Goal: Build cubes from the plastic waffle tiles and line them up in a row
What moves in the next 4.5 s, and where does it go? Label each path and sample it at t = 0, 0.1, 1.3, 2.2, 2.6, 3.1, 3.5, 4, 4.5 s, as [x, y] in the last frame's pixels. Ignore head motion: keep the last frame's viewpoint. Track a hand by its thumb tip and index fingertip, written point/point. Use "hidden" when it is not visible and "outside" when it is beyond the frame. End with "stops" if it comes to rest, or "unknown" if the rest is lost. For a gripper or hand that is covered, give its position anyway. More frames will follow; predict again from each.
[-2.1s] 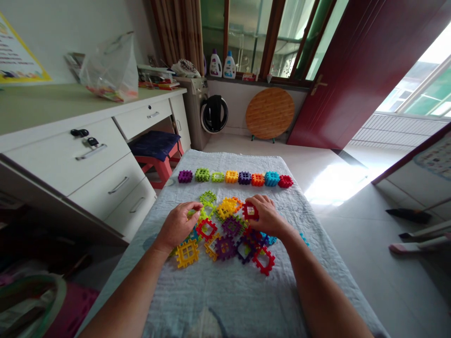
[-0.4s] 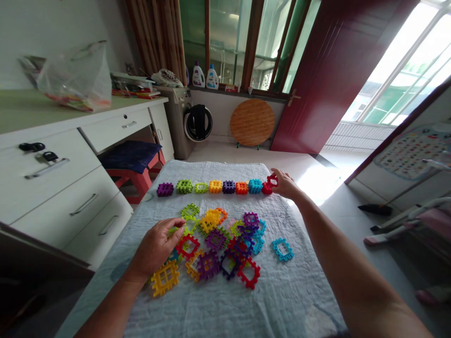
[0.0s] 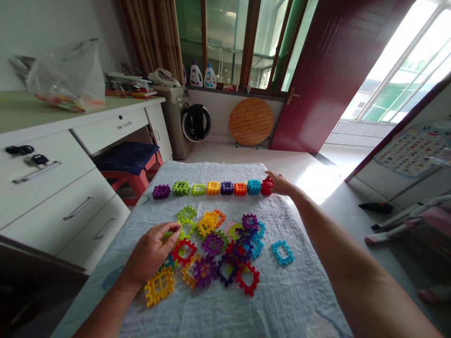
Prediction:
purple waffle tile: [249, 223] [249, 223] [249, 223] [244, 214] stops
yellow window waffle tile: [206, 225] [206, 225] [206, 225] [206, 225] [206, 225] [206, 225] [213, 236] stops
left hand: [180, 232]/[181, 229] [180, 233]/[181, 229] [179, 233]/[180, 229] [181, 234]/[181, 229] [180, 233]/[182, 227] [171, 225]/[173, 220] [176, 227]/[183, 224] [170, 224]/[178, 223] [159, 219]/[165, 219]
right hand: [273, 190]/[264, 174] [273, 191]/[264, 174] [270, 193]/[267, 175] [249, 218]/[244, 218] [248, 215]/[244, 209] [225, 229]/[221, 215] [223, 231]/[221, 233] [256, 211]/[250, 209] [246, 221]/[244, 212]

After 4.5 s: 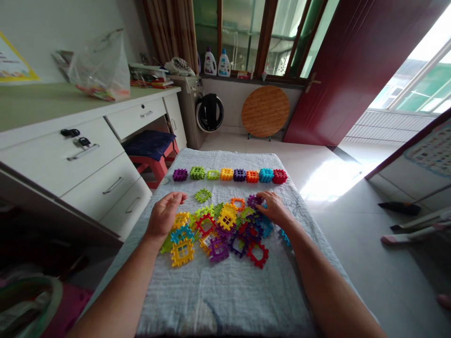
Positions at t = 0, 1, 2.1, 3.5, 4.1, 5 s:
purple waffle tile: hidden hidden [228, 229] [248, 204] [246, 204] [234, 210]
yellow window waffle tile: [227, 217] [227, 218] [250, 223] stops
left hand: [181, 195]/[185, 197] [189, 200]/[190, 199] [189, 201]/[190, 200] stops
right hand: [257, 206]/[255, 198] [228, 228]/[225, 215] [228, 241]/[227, 225] [244, 210]/[247, 196] [242, 209]/[248, 202] [235, 220]/[233, 202]

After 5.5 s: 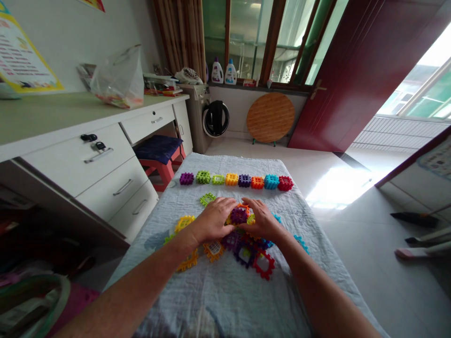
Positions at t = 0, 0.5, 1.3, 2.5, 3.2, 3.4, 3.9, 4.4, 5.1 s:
purple waffle tile: [239, 216] [244, 215] [184, 174] hidden [186, 175] stops
yellow window waffle tile: [254, 229] [254, 229] [254, 229] [254, 229] [254, 226] [256, 229] [250, 219] [254, 216] [262, 216]
left hand: [233, 226]/[242, 208] [237, 224]/[238, 216] [183, 180]/[185, 171] unknown
right hand: [241, 225]/[241, 201] [261, 210]/[258, 195] [266, 206]/[262, 196] [267, 204]/[263, 196] [261, 225]/[249, 218] [257, 241]/[245, 223] [253, 214]/[253, 221] [257, 208]/[256, 209] [260, 215]/[256, 212]

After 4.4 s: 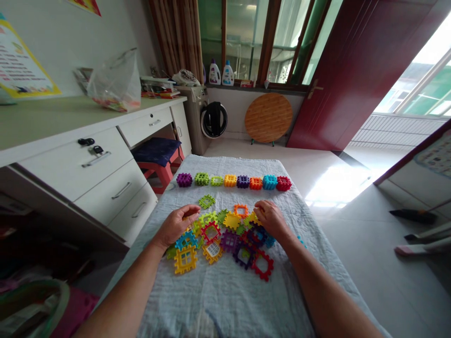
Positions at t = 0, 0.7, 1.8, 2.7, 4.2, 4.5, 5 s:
yellow window waffle tile: [252, 217] [260, 216] [267, 212] stops
lime green waffle tile: hidden hidden hidden [244, 222] [207, 215] [211, 207] [220, 197]
left hand: [200, 215]/[201, 211] [199, 217]/[202, 213] [199, 219]/[202, 211] [204, 211]/[204, 204] [188, 217]/[189, 211] stops
right hand: [256, 209]/[255, 210] [258, 216]/[255, 213] [246, 223]/[241, 210] [244, 229]/[237, 213] [206, 226]/[205, 210] [213, 216]/[209, 199] [220, 206]/[222, 193]

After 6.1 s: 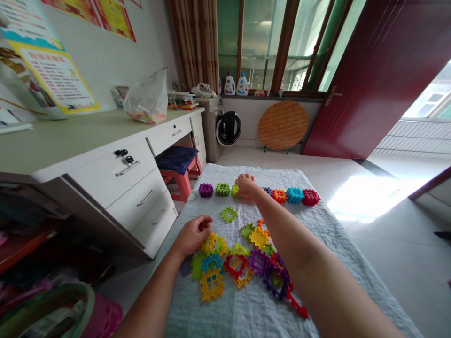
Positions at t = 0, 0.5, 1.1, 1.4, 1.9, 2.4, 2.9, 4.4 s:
solid yellow waffle tile: [259, 238] [259, 238] [259, 238] [259, 238] [268, 235] hidden hidden hidden
left hand: [212, 229]/[213, 222] [212, 229]/[213, 223] [214, 231]/[214, 223] [217, 250]/[220, 229] [217, 238]/[217, 228] [214, 229]/[215, 221] [216, 231]/[217, 223] [216, 229]/[217, 225]
right hand: [240, 195]/[237, 188] [241, 198]/[234, 187] [241, 217]/[237, 205] [263, 241]/[254, 226] [275, 234]/[268, 231] [257, 239]/[251, 225] [253, 236]/[251, 230] [271, 250]/[263, 237]

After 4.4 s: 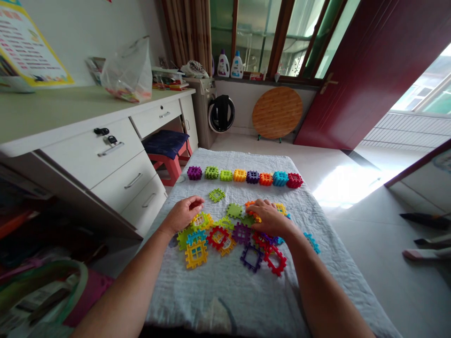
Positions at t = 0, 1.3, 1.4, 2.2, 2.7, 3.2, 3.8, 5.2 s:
solid green waffle tile: [234, 210] [234, 210] [234, 210] [231, 211] [211, 169] stops
right hand: [254, 225]/[247, 215] [247, 217]/[246, 204] [243, 214]/[244, 200] [232, 217]/[233, 205] [212, 176]/[213, 165] [209, 177]/[211, 165] [211, 174]/[214, 155] [247, 208]/[240, 202]

